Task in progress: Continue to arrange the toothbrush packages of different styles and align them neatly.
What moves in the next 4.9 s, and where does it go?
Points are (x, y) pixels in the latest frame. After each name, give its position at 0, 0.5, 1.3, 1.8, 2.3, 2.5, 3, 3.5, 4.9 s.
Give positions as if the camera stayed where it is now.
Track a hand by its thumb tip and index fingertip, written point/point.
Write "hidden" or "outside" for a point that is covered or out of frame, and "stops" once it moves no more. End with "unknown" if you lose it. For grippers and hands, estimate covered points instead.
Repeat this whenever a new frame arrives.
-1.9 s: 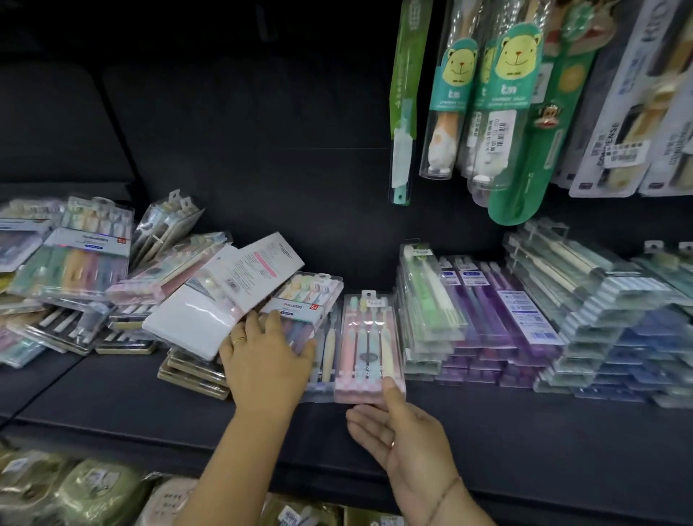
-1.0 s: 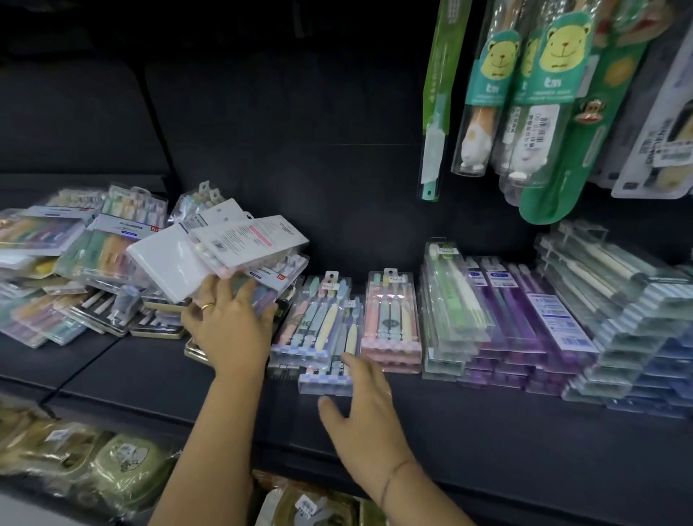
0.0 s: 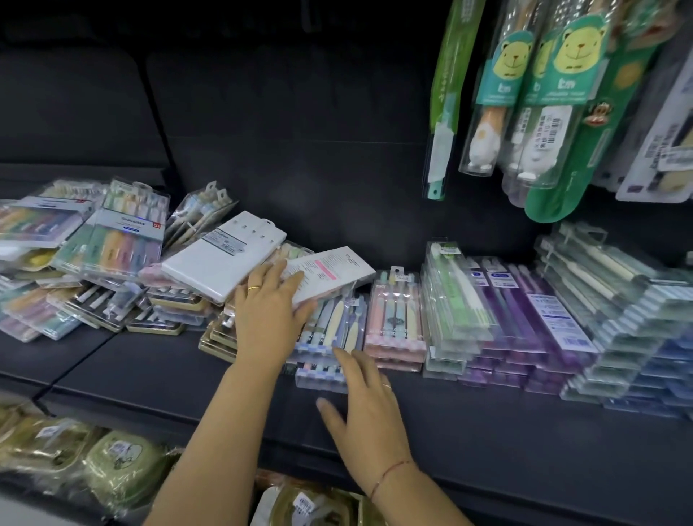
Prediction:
pink four-toothbrush pack with white back: (322, 274) (294, 261) (288, 259) (286, 257) (284, 256) (286, 257) (293, 260) (298, 263) hidden
slim green and white toothbrush box: hidden hidden (296, 328) (296, 328) (289, 345) (307, 392) (361, 406) outside hidden
blue four-toothbrush pack: (323, 325) (323, 325) (338, 327) (342, 300) (350, 304) stops
blue four-toothbrush pack: (334, 355) (334, 373) (319, 377) (327, 339) (336, 350) (336, 350) (336, 350) (336, 350) hidden
left hand: (307, 312)/(293, 282) (279, 294)/(262, 272) (270, 291)/(254, 269) (268, 288)/(251, 267) (263, 291)/(248, 266) (265, 291)/(250, 266) (270, 293)/(257, 268) (281, 299)/(270, 274) unknown
right hand: (317, 388)/(327, 337) (323, 393)/(334, 338) (339, 382)/(333, 357) (350, 376)/(352, 337) (253, 461)/(251, 386) (292, 479)/(315, 434) (447, 357)/(428, 375) (375, 420)/(380, 392) unknown

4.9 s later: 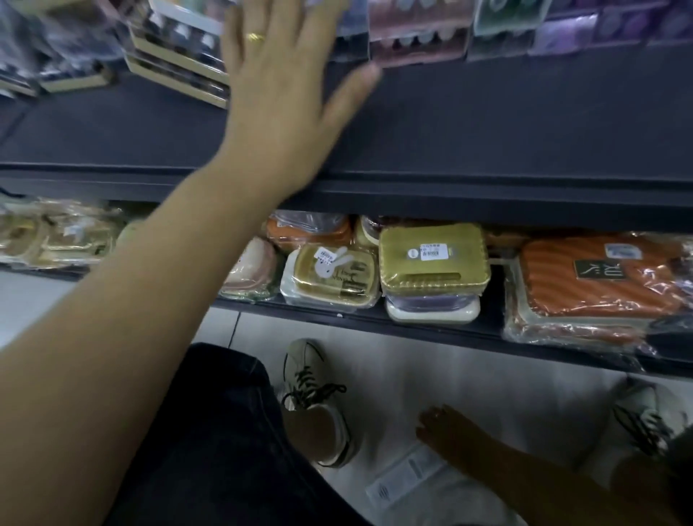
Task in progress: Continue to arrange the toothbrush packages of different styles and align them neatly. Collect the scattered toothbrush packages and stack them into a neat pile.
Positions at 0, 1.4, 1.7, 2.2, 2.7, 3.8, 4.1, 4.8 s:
slim green and white toothbrush box: hidden (500, 70) outside outside outside stops

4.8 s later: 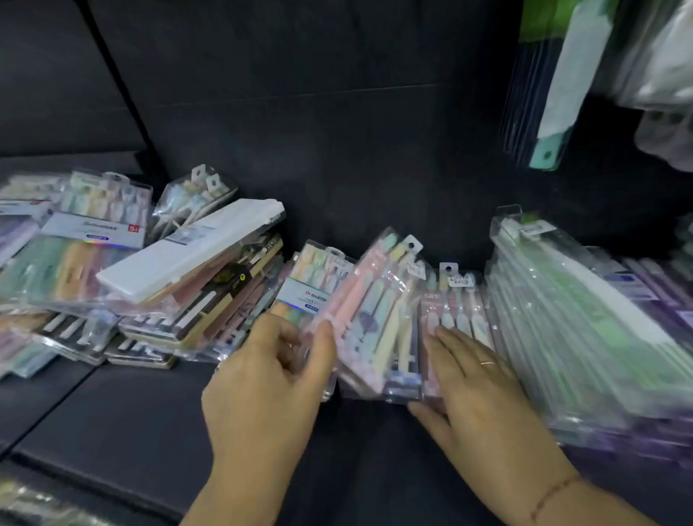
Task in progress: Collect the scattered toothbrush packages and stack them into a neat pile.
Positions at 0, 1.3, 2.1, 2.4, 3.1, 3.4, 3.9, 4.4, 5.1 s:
pink four-toothbrush pack with white back: (366, 311) (426, 319) (450, 327) stops
pastel five-toothbrush case with white back: (192, 247) (192, 247) (192, 247) (192, 247) (134, 232) (148, 247) (215, 223) (198, 225) (192, 199)
pastel five-toothbrush case: (306, 295) (308, 312) (310, 302) (309, 296) (295, 286) (218, 231) (176, 221) (163, 220) (153, 209)
stack of black and gold toothbrush packs: hidden (253, 404) (240, 405) (225, 410) (165, 403) (165, 403) (165, 403) (272, 329) (250, 347)
left hand: (327, 323)/(305, 352) (280, 381)/(268, 303) (233, 354)/(251, 310) (232, 363)/(246, 321) (59, 247)/(76, 275) (85, 262)/(64, 262) (104, 252)/(119, 252) (107, 255)/(76, 254) (94, 255)/(96, 262)
right hand: (417, 441)/(438, 363) (412, 368)/(445, 323) (242, 352)/(293, 282) (245, 338)/(312, 308) (227, 335)/(286, 278) (97, 288)/(176, 222) (112, 342)/(161, 239) (266, 434)/(274, 334) (259, 391)/(259, 351)

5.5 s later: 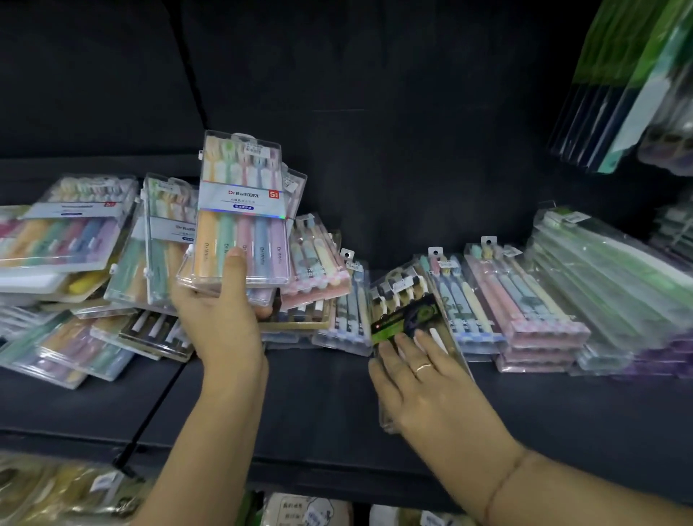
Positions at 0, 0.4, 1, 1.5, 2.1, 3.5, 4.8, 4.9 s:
pastel five-toothbrush case with white back: (290, 201) (291, 201) (296, 204) (328, 211) (457, 259) (418, 317) (423, 307) (423, 307)
pastel five-toothbrush case: (241, 212) (241, 211) (245, 216) (273, 221) (411, 277) (482, 357) (387, 301) (390, 292)
stack of black and gold toothbrush packs: (412, 331) (365, 303) (387, 299) (393, 306) hidden (433, 339) stops
pink four-toothbrush pack: (315, 260) (315, 260) (315, 260) (315, 260) (315, 260) (321, 254) (506, 315) (518, 305)
left hand: (231, 252)/(211, 260) (230, 248)/(208, 257) (231, 251)/(202, 263) (257, 257)/(250, 269) (426, 309)/(384, 318) (356, 303)/(315, 251) (480, 376)/(461, 343) (459, 363)/(430, 322)
right hand: (389, 385)/(383, 353) (372, 374)/(347, 318) (408, 388)/(390, 323) (381, 365)/(379, 295) (437, 323)/(444, 274) (475, 358)/(449, 344) (501, 348)/(493, 326) (541, 340)/(527, 327)

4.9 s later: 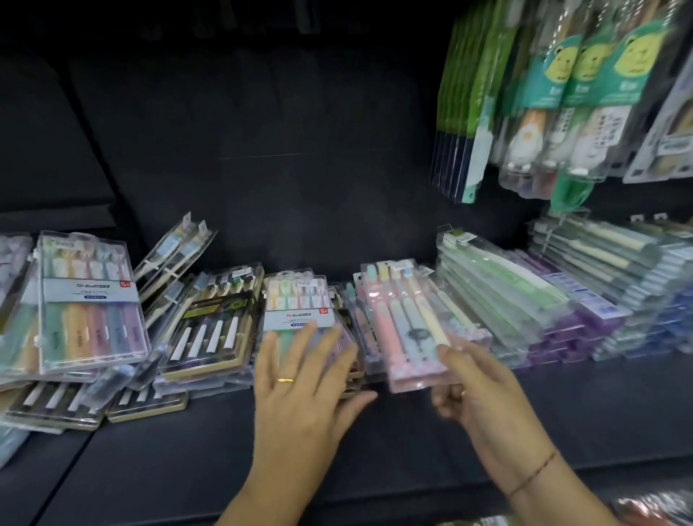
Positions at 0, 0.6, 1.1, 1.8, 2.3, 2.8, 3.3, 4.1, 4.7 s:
pastel five-toothbrush case with white back: (338, 331) (338, 331) (338, 331) (338, 331) (338, 331) (338, 331) (338, 331) (338, 331) (267, 319)
pastel five-toothbrush case: (300, 325) (300, 327) (298, 326) (298, 325) (297, 324) (296, 325) (347, 348) (325, 298) (305, 316)
pink four-toothbrush pack: (406, 323) (444, 308) (434, 298) (431, 299) (431, 297) (434, 298) (396, 313) stops
left hand: (368, 383)/(342, 348) (346, 382)/(314, 343) (342, 379)/(313, 340) (340, 379)/(311, 340) (339, 379)/(312, 340) (296, 392)/(300, 338) (364, 406)/(340, 346) (243, 337)/(253, 333) (286, 327)/(299, 346)
right hand: (434, 350)/(424, 340) (477, 338)/(465, 349) (475, 313)/(448, 358) (383, 373)/(370, 375) (430, 319)/(407, 362) (450, 316)/(434, 333) (354, 353)/(343, 347) (344, 297)/(338, 315) (321, 324)/(320, 314)

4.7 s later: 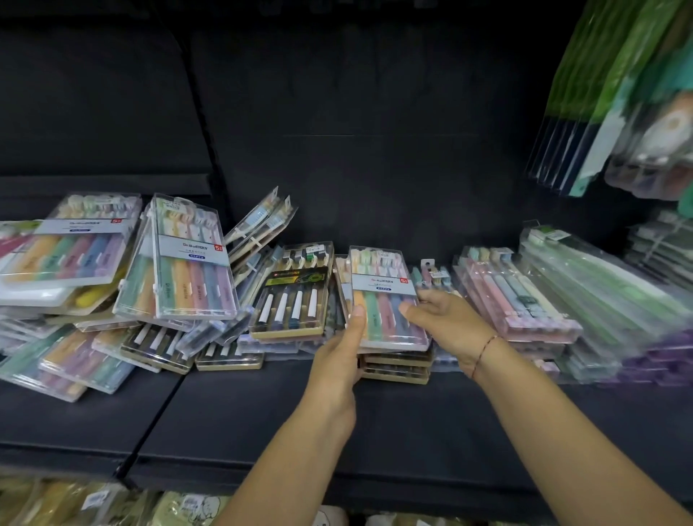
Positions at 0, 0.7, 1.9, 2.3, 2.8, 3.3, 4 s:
pastel five-toothbrush case with white back: (346, 295) (223, 233) (184, 228) (188, 226) (208, 228) (209, 229) (194, 220)
pastel five-toothbrush case: (384, 297) (256, 242) (224, 234) (227, 236) (246, 237) (247, 238) (234, 232)
black and gold toothbrush pack: (293, 291) (302, 294) (404, 304) stops
pink four-toothbrush pack: hidden hidden (293, 299) (296, 297) (506, 287) (520, 277) (520, 277)
blue four-toothbrush pack: (336, 312) (336, 312) (336, 312) (336, 312) (336, 312) (336, 312) (317, 301)
left hand: (369, 304)/(378, 325) (223, 260)/(232, 257) (192, 262)/(207, 260) (197, 264)/(209, 265) (212, 266)/(222, 259) (213, 267)/(221, 256) (203, 265)/(211, 261)
right hand: (397, 307)/(394, 297) (322, 299)/(327, 309) (400, 346)/(399, 332) (297, 310)/(296, 328) (553, 309)/(543, 326) (417, 352)/(401, 359) (316, 329)/(308, 339)

